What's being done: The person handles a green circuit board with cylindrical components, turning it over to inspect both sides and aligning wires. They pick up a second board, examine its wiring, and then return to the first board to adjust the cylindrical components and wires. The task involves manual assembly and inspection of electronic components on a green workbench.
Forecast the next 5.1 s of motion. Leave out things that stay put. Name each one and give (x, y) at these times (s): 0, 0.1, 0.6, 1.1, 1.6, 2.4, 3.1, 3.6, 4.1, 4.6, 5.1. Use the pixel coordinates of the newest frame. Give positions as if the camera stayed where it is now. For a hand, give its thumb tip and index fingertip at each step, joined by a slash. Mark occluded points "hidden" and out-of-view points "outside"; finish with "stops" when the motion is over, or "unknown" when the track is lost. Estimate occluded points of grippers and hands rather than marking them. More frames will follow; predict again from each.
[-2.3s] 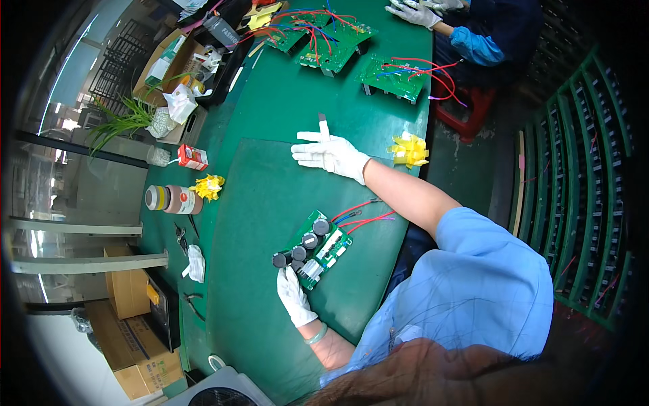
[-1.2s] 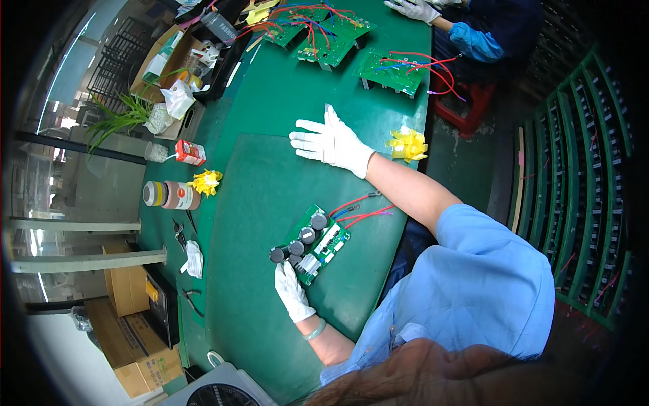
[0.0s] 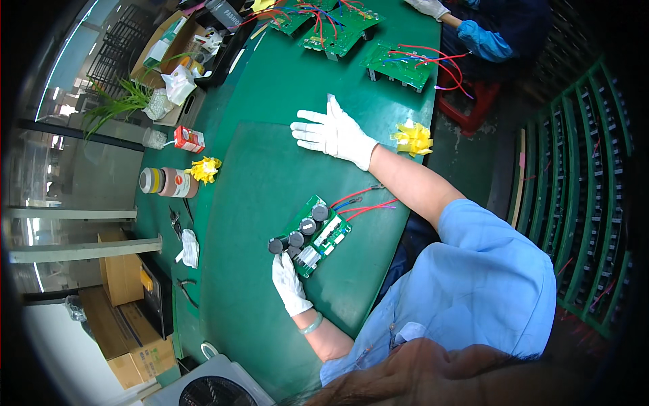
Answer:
right hand: (333, 96)/(298, 115) (335, 95)/(301, 113) (333, 95)/(300, 114) (334, 94)/(301, 113) (333, 96)/(299, 114) (330, 98)/(297, 116) (329, 98)/(297, 116) (330, 97)/(297, 116) (328, 99)/(297, 118) (327, 100)/(296, 120) (322, 104)/(293, 120)

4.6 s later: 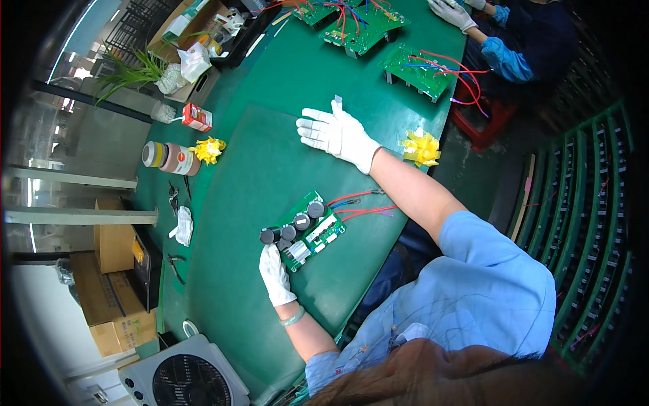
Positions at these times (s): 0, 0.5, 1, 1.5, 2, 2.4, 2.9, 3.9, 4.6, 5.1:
small flat brush: (338, 110) (335, 111) (335, 113) (341, 110) (340, 109) (340, 107) (341, 107) (343, 106) (357, 109) (339, 120)
left hand: (271, 246)/(274, 239) (269, 254)/(270, 246) (275, 385)/(284, 375) (248, 337)/(265, 328) (271, 260)/(288, 268) (260, 252)/(278, 258) (259, 244)/(268, 252) (259, 244)/(272, 252) (255, 254)/(270, 262) (231, 256)/(250, 244)
right hand: (338, 97)/(304, 113) (333, 101)/(301, 113) (329, 102)/(299, 114) (335, 101)/(308, 114) (333, 100)/(307, 114) (336, 99)/(319, 118) (337, 99)/(336, 121) (339, 99)/(339, 118) (356, 100)/(350, 112) (330, 117)/(326, 123)

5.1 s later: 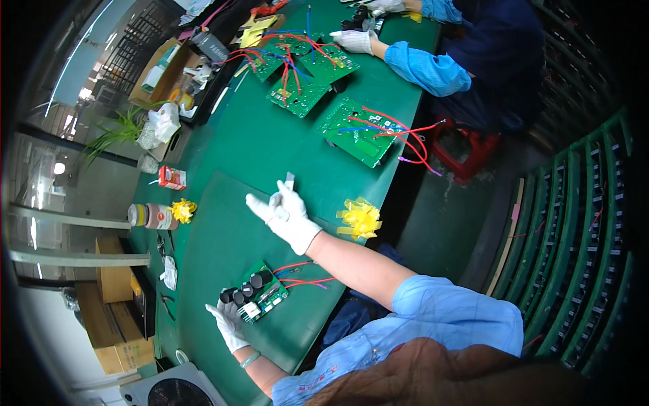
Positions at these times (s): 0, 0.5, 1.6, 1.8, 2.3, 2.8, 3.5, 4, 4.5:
green circuit board with black capacitors and wires: (256, 293) (259, 293) (269, 278) (268, 278) (267, 279) (262, 282) (271, 278) stops
small flat brush: (289, 185) (259, 220) (331, 200) (314, 219) (296, 248) (285, 261) (293, 262) (296, 259) (299, 260)
left hand: (206, 303)/(225, 292) (222, 293)/(231, 284) (230, 271)/(238, 263) (230, 272)/(237, 265) (232, 276)/(235, 266) (223, 288)/(230, 268) (231, 278)/(238, 265) (222, 282)/(239, 265) (219, 286)/(238, 270)
right hand: (280, 183)/(277, 189) (251, 229)/(256, 245) (322, 192)/(309, 201) (304, 222)/(306, 245) (284, 256)/(292, 264) (281, 275)/(285, 277) (294, 291)/(291, 275) (300, 287)/(293, 274) (302, 291)/(297, 276)

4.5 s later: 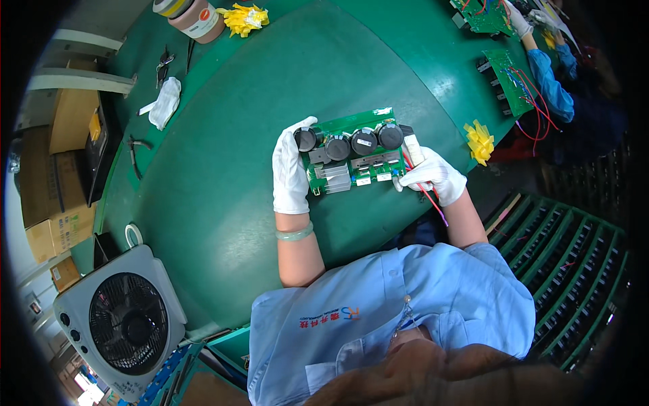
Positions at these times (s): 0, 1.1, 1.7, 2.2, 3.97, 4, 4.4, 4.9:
small flat brush: (413, 146) (428, 139) (397, 175) (395, 175) (416, 154) (416, 154) (417, 151) (425, 150)
left hand: (282, 132)/(310, 122) (327, 126)/(319, 115) (324, 123)/(318, 114) (325, 123)/(318, 113) (314, 122)/(317, 123) (313, 122)/(317, 123) (310, 124)/(317, 117) (285, 129)/(309, 111)
right hand: (402, 182)/(390, 162) (431, 147)/(426, 122) (401, 188)/(403, 177) (397, 185)/(401, 179) (401, 163)/(399, 148) (400, 163)/(398, 149) (400, 163)/(397, 149) (409, 162)/(404, 146)

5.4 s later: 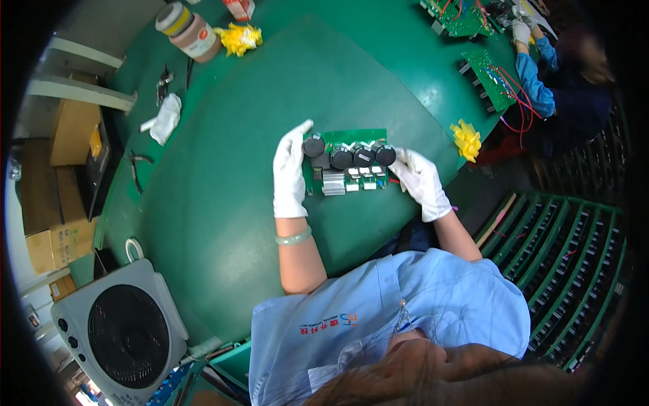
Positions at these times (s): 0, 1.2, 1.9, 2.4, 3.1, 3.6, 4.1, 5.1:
green circuit board with black capacitors and wires: (347, 161) (341, 152) (342, 154) (346, 154) (360, 156) (354, 163) stops
small flat brush: (404, 158) (394, 154) (391, 155) (395, 148) (409, 171) (426, 172) (407, 178) (407, 179)
left hand: (297, 134)/(308, 124) (295, 132)/(301, 122) (295, 132)/(301, 122) (299, 137)/(305, 118) (317, 161)/(314, 131) (320, 148)/(318, 130) stops
right hand: (391, 163)/(388, 152) (382, 162)/(384, 150) (383, 163)/(384, 151) (385, 162)/(387, 140) (401, 176)/(398, 170) (415, 170)/(418, 153) (407, 183)/(407, 166) (405, 185)/(407, 166)

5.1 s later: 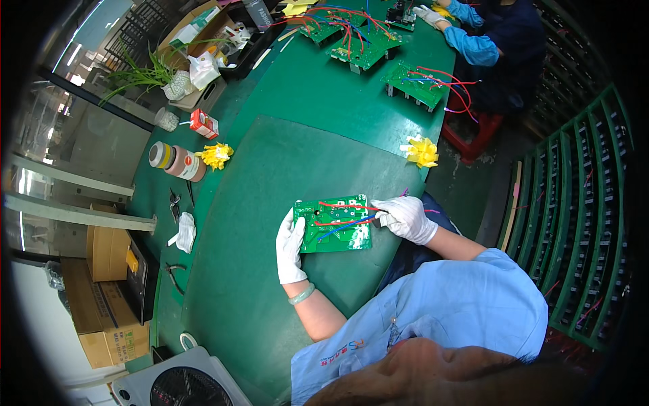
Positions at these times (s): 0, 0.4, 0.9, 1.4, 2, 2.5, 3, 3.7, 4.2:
green circuit board with black capacitors and wires: (333, 223) (332, 224) (337, 228) (342, 231) (342, 232) (341, 234) (341, 232) (343, 232) (335, 223)
small flat brush: (382, 214) (382, 214) (388, 218) hidden hidden hidden hidden hidden (405, 195)
left hand: (301, 218)/(298, 206) (301, 218)/(297, 205) (297, 225)/(301, 215) (302, 230)/(310, 219) (304, 231)/(315, 227) (300, 231)/(313, 223) (301, 231)/(311, 219) (303, 229)/(312, 220) (313, 224)/(312, 208)
right hand: (383, 219)/(377, 203) (381, 218)/(377, 203) (385, 217)/(380, 208) (393, 217)/(388, 205) (394, 216)/(390, 205) (393, 217)/(392, 207) (393, 216)/(392, 206) (394, 216)/(391, 205) (391, 199)/(387, 178)

